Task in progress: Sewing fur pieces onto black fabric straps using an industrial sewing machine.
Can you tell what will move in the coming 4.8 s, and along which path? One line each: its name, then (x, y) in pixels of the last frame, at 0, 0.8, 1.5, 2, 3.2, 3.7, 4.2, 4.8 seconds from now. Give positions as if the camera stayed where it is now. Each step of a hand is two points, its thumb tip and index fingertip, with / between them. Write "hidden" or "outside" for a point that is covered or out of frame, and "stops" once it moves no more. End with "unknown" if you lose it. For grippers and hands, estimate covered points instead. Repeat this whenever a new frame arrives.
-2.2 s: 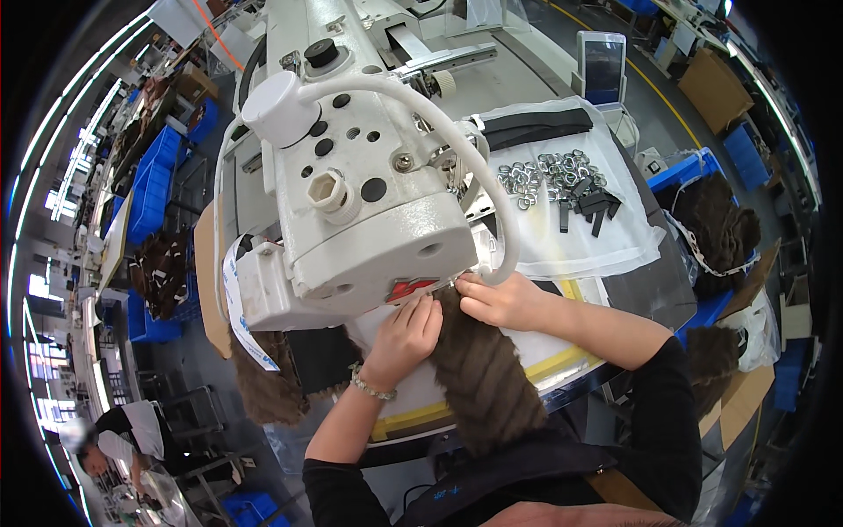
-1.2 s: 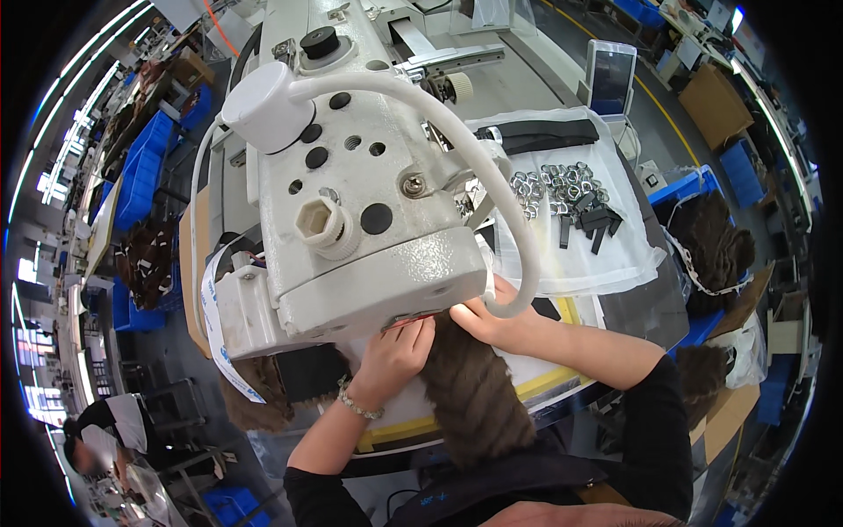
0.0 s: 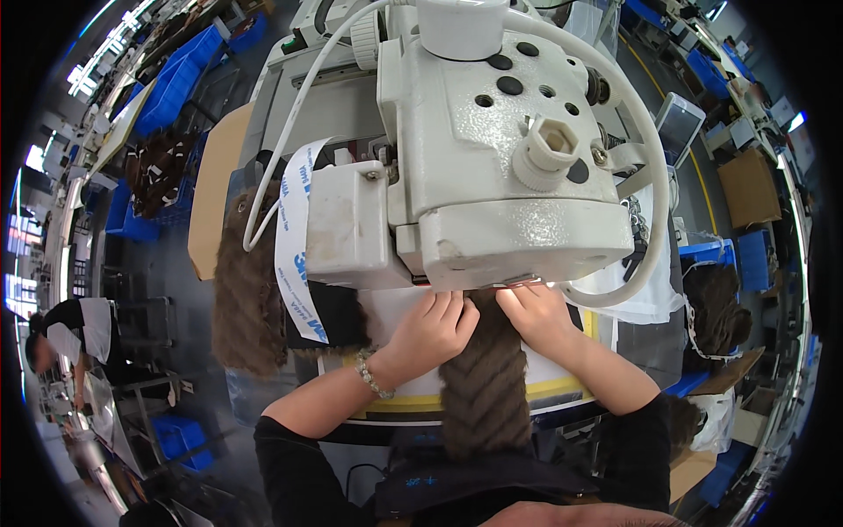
left hand: (453, 315)/(460, 300) (477, 323)/(494, 300) (472, 310)/(493, 295) (469, 352)/(482, 339) (472, 363)/(484, 356) (475, 362)/(482, 358) (469, 361)/(484, 355) (467, 363)/(484, 354)
right hand: (512, 302)/(507, 297) (509, 342)/(495, 325) (500, 347)/(494, 330) (488, 327)/(471, 311) (538, 257)/(537, 249) (538, 261)/(543, 237) (553, 274)/(562, 257) (542, 271)/(555, 257)

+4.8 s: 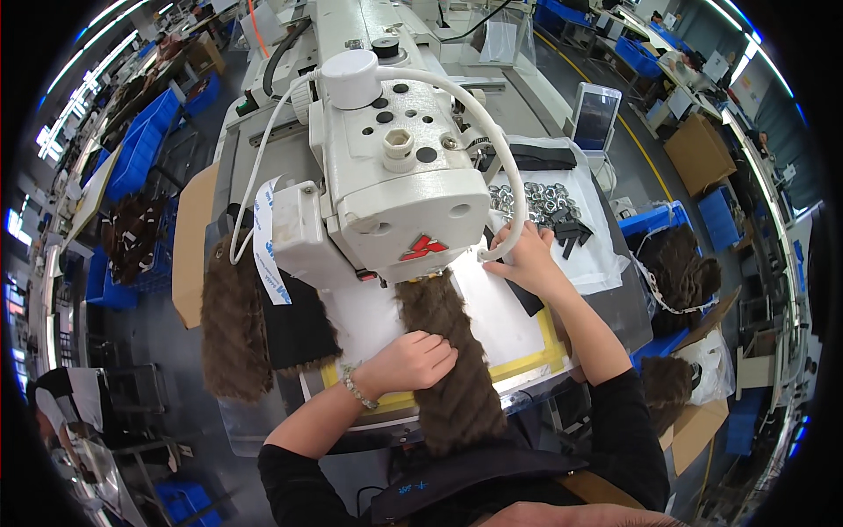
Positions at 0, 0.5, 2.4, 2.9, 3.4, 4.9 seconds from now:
small metal ring: hidden (454, 339) (436, 320) (437, 325) (439, 330) hidden
short black fabric strap: hidden (464, 336) (450, 335) (446, 334) (442, 339) hidden
left hand: (436, 363)/(449, 352) (447, 349)/(451, 335) (433, 325)/(429, 322) (436, 333)/(431, 328) (435, 334)/(433, 335) (425, 319)/(420, 289)
right hand: (488, 269)/(497, 255) (463, 338)/(466, 334) (462, 341)/(468, 339) (450, 341)/(464, 344) (445, 357)/(447, 348) (442, 288)/(439, 279)

